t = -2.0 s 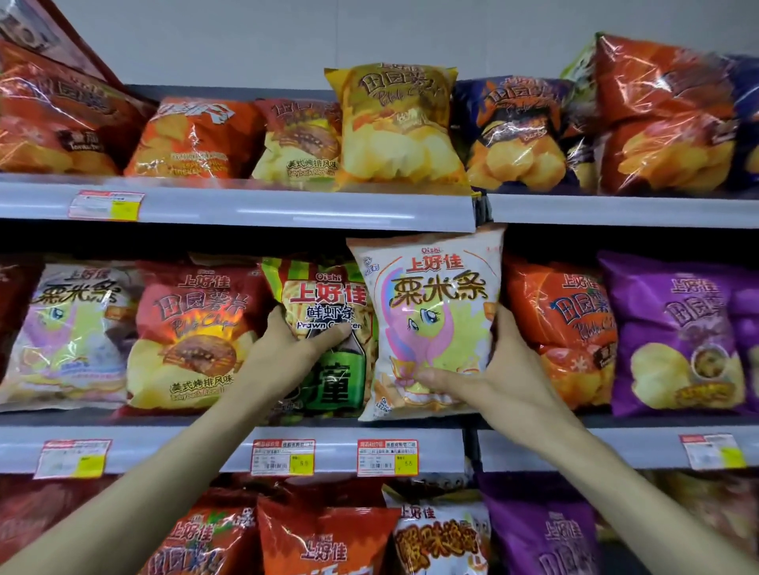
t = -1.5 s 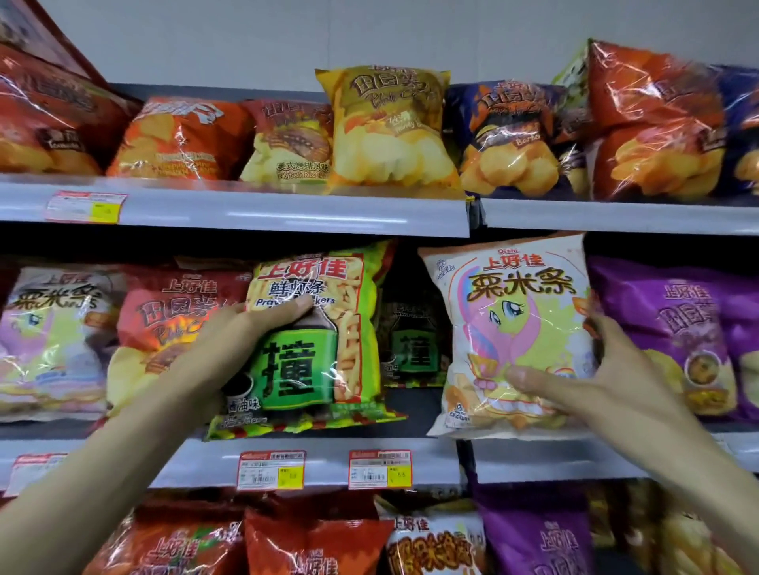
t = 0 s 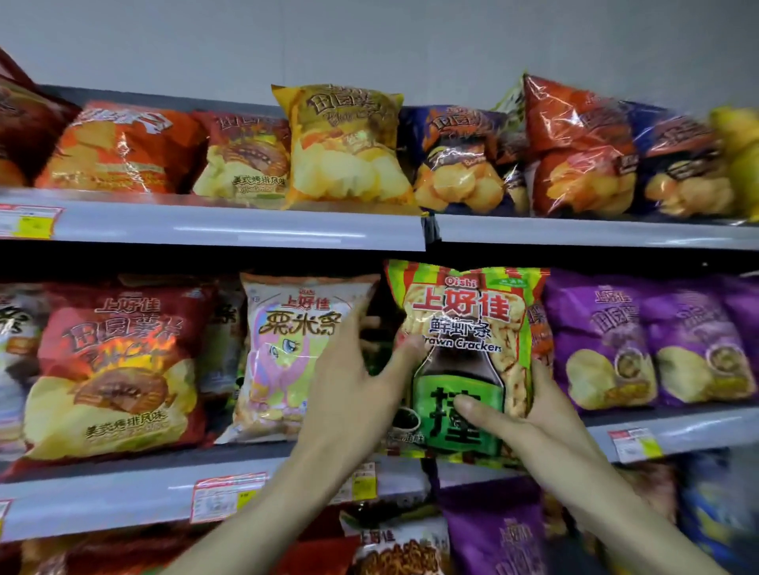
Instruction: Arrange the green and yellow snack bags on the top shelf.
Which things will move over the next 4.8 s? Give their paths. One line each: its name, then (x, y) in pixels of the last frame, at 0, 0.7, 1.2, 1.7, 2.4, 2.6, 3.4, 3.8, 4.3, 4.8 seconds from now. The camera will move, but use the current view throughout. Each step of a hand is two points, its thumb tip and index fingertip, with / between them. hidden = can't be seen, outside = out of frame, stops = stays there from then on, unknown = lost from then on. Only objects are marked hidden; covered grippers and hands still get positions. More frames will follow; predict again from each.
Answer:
green prawn cracker bag: (460, 362) (407, 342) (390, 356) (391, 354) (405, 353) stops
white pony corn stick bag: (296, 356) (288, 351) (275, 354) (274, 350) (270, 346) stops
white pony corn stick bag: (14, 362) (14, 362) (14, 362) (14, 362) (14, 362) (14, 362) outside outside (26, 365) outside
dark red steak chip bag: (116, 371) (116, 371) (116, 371) (116, 371) (116, 371) (116, 371) (82, 370) (50, 366) (79, 349) (28, 364)
left hand: (427, 339)/(387, 294) (323, 362)/(262, 304) (297, 356)/(249, 311) (299, 382)/(263, 319) (224, 408)/(217, 386) (108, 425)/(110, 398) outside outside outside outside
right hand: (457, 408)/(493, 330) (412, 354)/(448, 311) (403, 364)/(411, 354) (412, 384)/(446, 321) (256, 387)/(267, 338) (146, 414)/(173, 370) (45, 408)/(151, 362) (84, 376)/(92, 387) (136, 333)/(121, 351) (95, 342)/(83, 363)

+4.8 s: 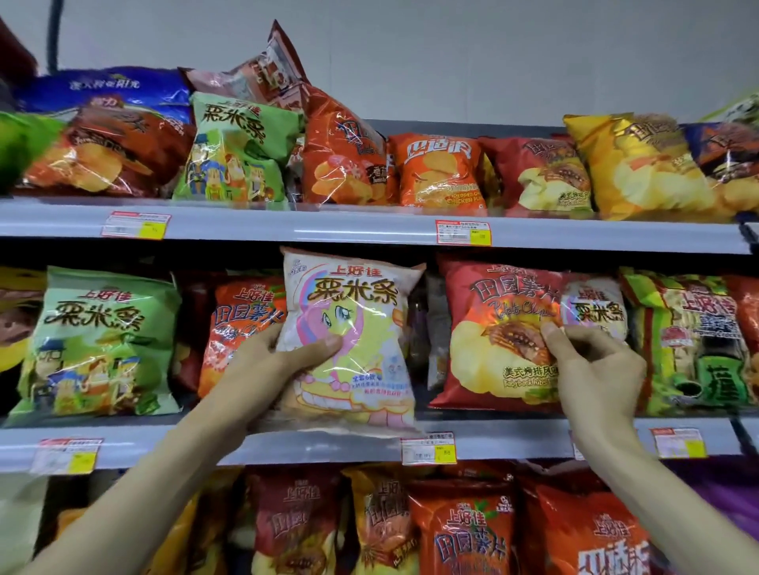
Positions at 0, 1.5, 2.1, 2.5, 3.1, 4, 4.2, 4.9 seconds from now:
white pony corn stick bag: (347, 341) (476, 328) (485, 339) (478, 338) (471, 342) stops
dark red steak chip bag: (503, 336) (364, 343) stops
light green corn stick bag: (101, 344) (101, 344) (101, 344) (101, 344) (101, 344) (101, 344) (102, 342) (83, 330)
left hand: (339, 346)/(333, 333) (488, 333)/(443, 316) (490, 357)/(454, 331) (473, 404)/(441, 334) (474, 441)/(456, 389) (138, 395)/(121, 338) (91, 355)/(30, 308) (71, 343)/(79, 337)
right hand: (547, 321)/(548, 336) (518, 357)/(521, 333) (514, 384)/(524, 350) (510, 382)/(519, 363) (537, 398)/(532, 360) (267, 386)/(286, 341) (229, 375)/(286, 318) (191, 385)/(277, 340)

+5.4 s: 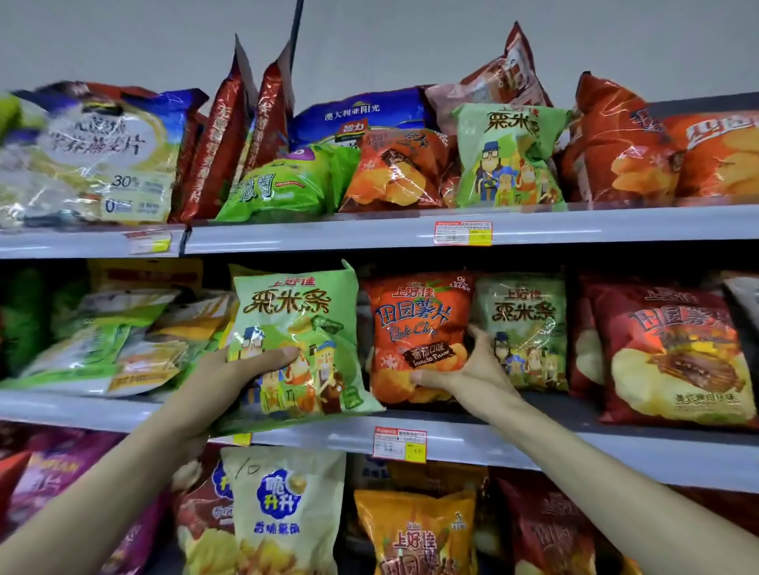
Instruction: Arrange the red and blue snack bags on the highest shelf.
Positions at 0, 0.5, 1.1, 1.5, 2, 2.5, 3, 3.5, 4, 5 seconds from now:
light green corn stick bag: (296, 346) (385, 344) (528, 334) (523, 340) (519, 342) stops
red-orange tomato chip bag: (417, 338) (408, 339) (398, 340) stops
yellow chicken feet pouch: (266, 340) (266, 340) (266, 340) (266, 340) (266, 340) (266, 340) (266, 340) (266, 340) (266, 340) (240, 339)
left hand: (294, 356)/(289, 369) (385, 366)/(365, 344) (540, 358)/(497, 318) (531, 356)/(497, 337) (509, 374)/(479, 338) (511, 387)/(493, 367) (512, 422)/(494, 382) (356, 433)/(346, 399) (169, 394)/(171, 374) (78, 329)/(46, 363)
right hand: (411, 377)/(464, 324) (470, 340)/(474, 326) (537, 398)/(569, 343) (536, 373)/(548, 362) (540, 376)/(565, 340) (546, 392)/(566, 349) (560, 419)/(571, 352) (399, 430)/(403, 376) (208, 391)/(229, 337) (214, 368)/(268, 358)

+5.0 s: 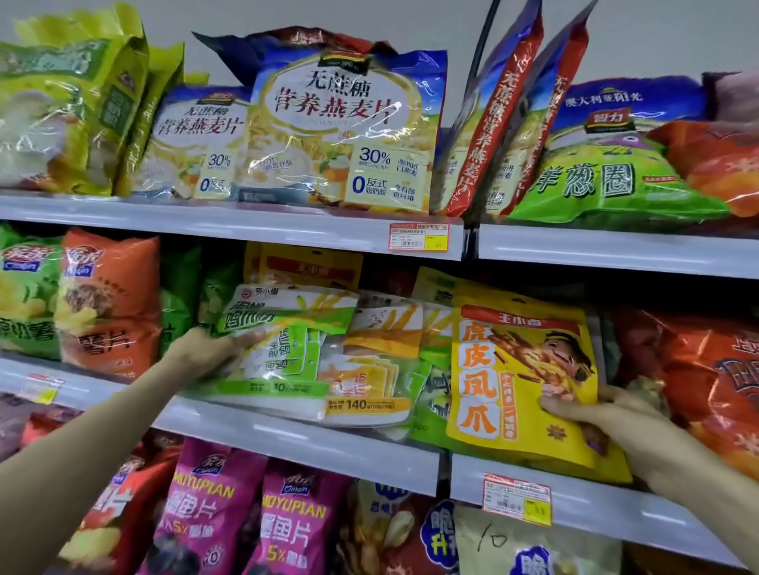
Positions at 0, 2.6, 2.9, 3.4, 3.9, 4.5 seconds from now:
yellow chicken feet pouch: (525, 377) (301, 322) (289, 329) (270, 340) stops
green and white chicken tendon pouch: (275, 347) (188, 408) (322, 367) (491, 353) (503, 372) (499, 371)
left hand: (262, 329)/(227, 367) (74, 390)/(92, 406) (241, 340)/(245, 350) (429, 362)/(408, 310) (455, 405)/(421, 327) (445, 424)/(430, 332)
right hand: (544, 424)/(545, 403) (295, 328)/(335, 364) (373, 404)/(387, 382) (564, 392)/(590, 391) (590, 412)/(614, 409) (562, 442)/(609, 408)

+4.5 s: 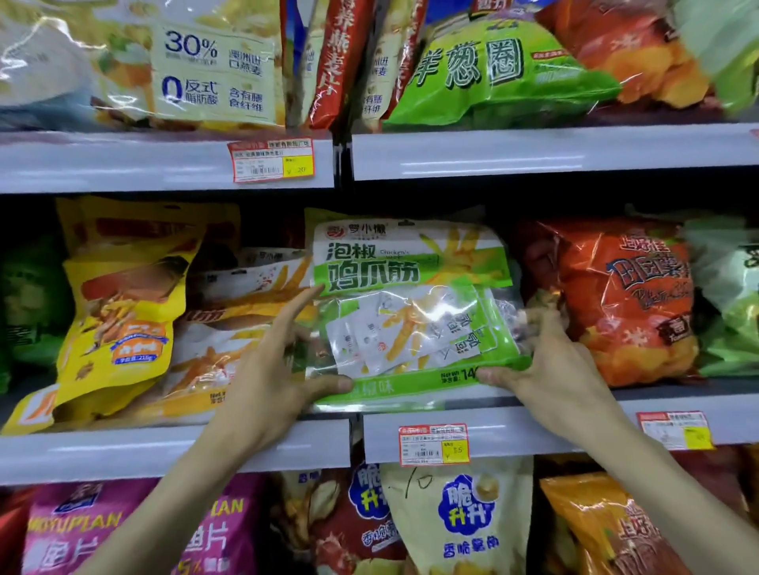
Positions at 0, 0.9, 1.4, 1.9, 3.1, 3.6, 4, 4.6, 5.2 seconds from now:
left hand: (352, 385)/(319, 284) (356, 388)/(351, 336) (348, 403)/(347, 365) outside outside outside outside outside outside
right hand: (474, 373)/(515, 328) (517, 386)/(538, 336) (461, 391)/(452, 320) (29, 521)/(86, 441) outside outside outside outside outside

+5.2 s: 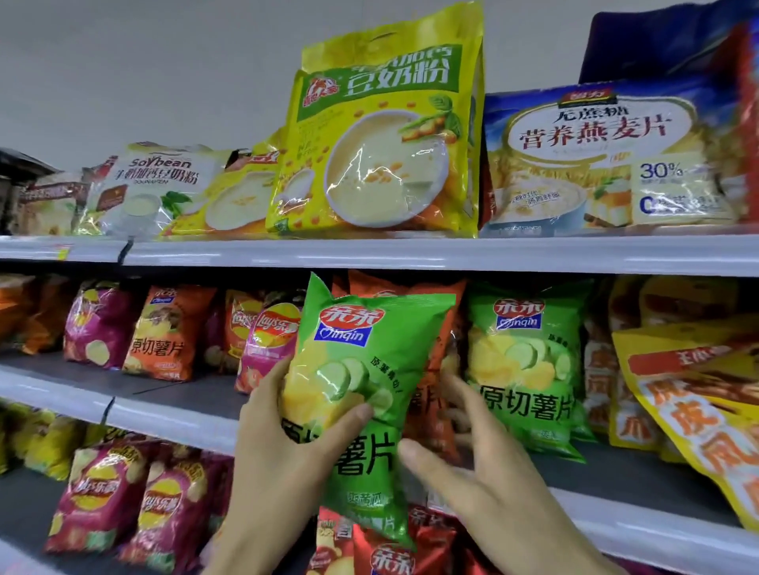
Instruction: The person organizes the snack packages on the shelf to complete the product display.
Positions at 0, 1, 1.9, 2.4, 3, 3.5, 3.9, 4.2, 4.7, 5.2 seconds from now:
green Qinqin cucumber chip bag: (356, 403) (530, 369) (520, 364) (520, 364) (520, 364) hidden hidden hidden hidden hidden
orange Qinqin chip bag: (168, 332) (168, 332) (168, 332) (168, 332) (168, 332) (168, 332) (171, 330) (182, 332) (144, 327) (20, 341)
pink Lay's chip bag: (270, 344) (270, 344) (270, 344) (270, 344) (270, 344) (270, 344) (270, 344) (271, 347) (227, 345) (161, 335)
left hand: (372, 423)/(304, 352) (486, 441)/(469, 390) (490, 477)/(465, 426) (384, 475)/(370, 439) (205, 417)/(213, 389) (118, 375)/(122, 348) (160, 344)/(124, 314) (184, 339)/(136, 318) (133, 326)/(127, 324) (9, 335)/(9, 332)
right hand: (405, 445)/(443, 357) (531, 432)/(584, 362) (599, 458)/(608, 394) (514, 472)/(523, 416) (242, 421)/(272, 388) (214, 375)/(260, 340) (217, 372)/(268, 341) (247, 355)/(301, 354) (197, 350)/(257, 338) (130, 338)/(190, 334)

